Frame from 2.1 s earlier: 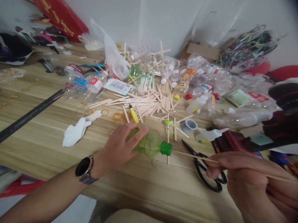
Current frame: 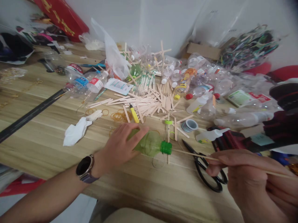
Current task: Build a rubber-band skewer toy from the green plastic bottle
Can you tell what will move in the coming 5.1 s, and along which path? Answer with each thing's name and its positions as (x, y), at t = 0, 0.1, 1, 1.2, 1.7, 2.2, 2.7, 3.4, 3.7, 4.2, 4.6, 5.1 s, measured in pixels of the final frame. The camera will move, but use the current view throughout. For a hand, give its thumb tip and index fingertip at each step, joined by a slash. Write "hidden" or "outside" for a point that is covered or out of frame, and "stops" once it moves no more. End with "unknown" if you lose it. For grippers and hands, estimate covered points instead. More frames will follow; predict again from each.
long wooden skewer: (233, 163) (233, 163) (233, 163) (232, 163) (232, 164) (232, 162) (232, 161) (232, 162) (232, 162) (232, 162) (232, 161) (233, 156)
right hand: (228, 156)/(214, 159) (229, 156)/(214, 159) (229, 158)/(216, 161) (228, 159)/(211, 165) (221, 163)/(212, 162) (228, 156)/(211, 164) (231, 159)/(212, 162) (231, 157)/(212, 164) (228, 157)/(210, 161) (228, 158)/(211, 164) (228, 157)/(211, 166) (228, 149)/(214, 158)

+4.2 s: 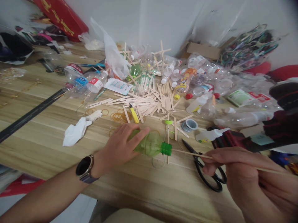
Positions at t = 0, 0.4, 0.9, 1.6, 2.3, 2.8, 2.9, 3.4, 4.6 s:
long wooden skewer: (232, 162) (232, 161) (233, 156) (233, 155) (232, 156) (232, 156) (232, 156) (233, 156) hidden
left hand: (136, 142)/(148, 131) (136, 142)/(148, 131) (136, 142)/(148, 131) (136, 142)/(148, 131) (137, 141)/(148, 131) (137, 142)/(149, 131) (136, 142)/(149, 131) (136, 142)/(148, 131) (146, 149)/(147, 127)
right hand: (228, 158)/(211, 164) (228, 157)/(211, 166) (228, 149)/(214, 158) (225, 147)/(211, 156) (224, 149)/(212, 154) (224, 150)/(209, 156) (224, 151)/(211, 157) (223, 149)/(209, 155) unknown

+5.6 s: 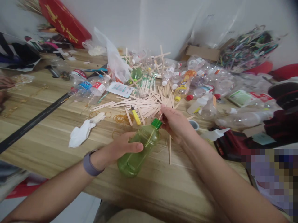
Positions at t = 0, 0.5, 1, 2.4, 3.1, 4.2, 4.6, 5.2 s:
green plastic bottle: (138, 150) (144, 153) (148, 149) (148, 140) (150, 142) stops
long wooden skewer: (157, 124) (156, 130) (161, 127) (220, 132) (210, 139) (214, 134) stops
left hand: (146, 146)/(146, 146) (149, 143)/(155, 149) (148, 142)/(146, 130) (148, 149)/(151, 128) (141, 144)/(153, 130) stops
right hand: (156, 103)/(159, 115) (161, 111)/(160, 119) (166, 110)/(165, 119) (187, 136)/(182, 137) (184, 141)/(178, 142) (184, 138)/(179, 140) stops

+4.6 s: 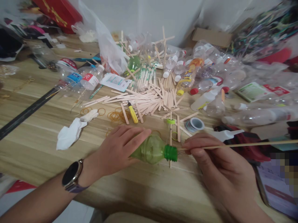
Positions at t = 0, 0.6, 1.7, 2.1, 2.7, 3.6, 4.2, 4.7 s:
long wooden skewer: (235, 146) (236, 146) (237, 148) (238, 149) (238, 151) (239, 147) stops

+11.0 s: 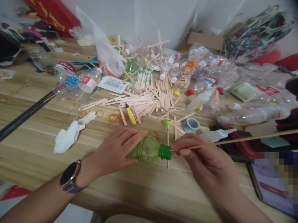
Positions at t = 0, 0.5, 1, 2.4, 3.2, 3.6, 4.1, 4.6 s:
green plastic bottle: (142, 148) (142, 153) (133, 163) (145, 184) (144, 179) (143, 177) (143, 174) (142, 171)
long wooden skewer: (230, 142) (218, 108) (169, 129) (184, 141) (185, 139) (183, 138) (182, 136) (182, 135)
left hand: (138, 152)/(146, 133) (142, 170)/(147, 136) (139, 180)/(148, 153) (154, 178)/(162, 175) (152, 181)/(158, 167) (151, 178)/(158, 163) (152, 178)/(156, 161) (151, 179)/(156, 159)
right hand: (177, 147)/(172, 152) (176, 135)/(172, 146) (165, 127)/(164, 135) (180, 139)/(172, 142) (179, 138)/(174, 141) (176, 137)/(172, 139) stops

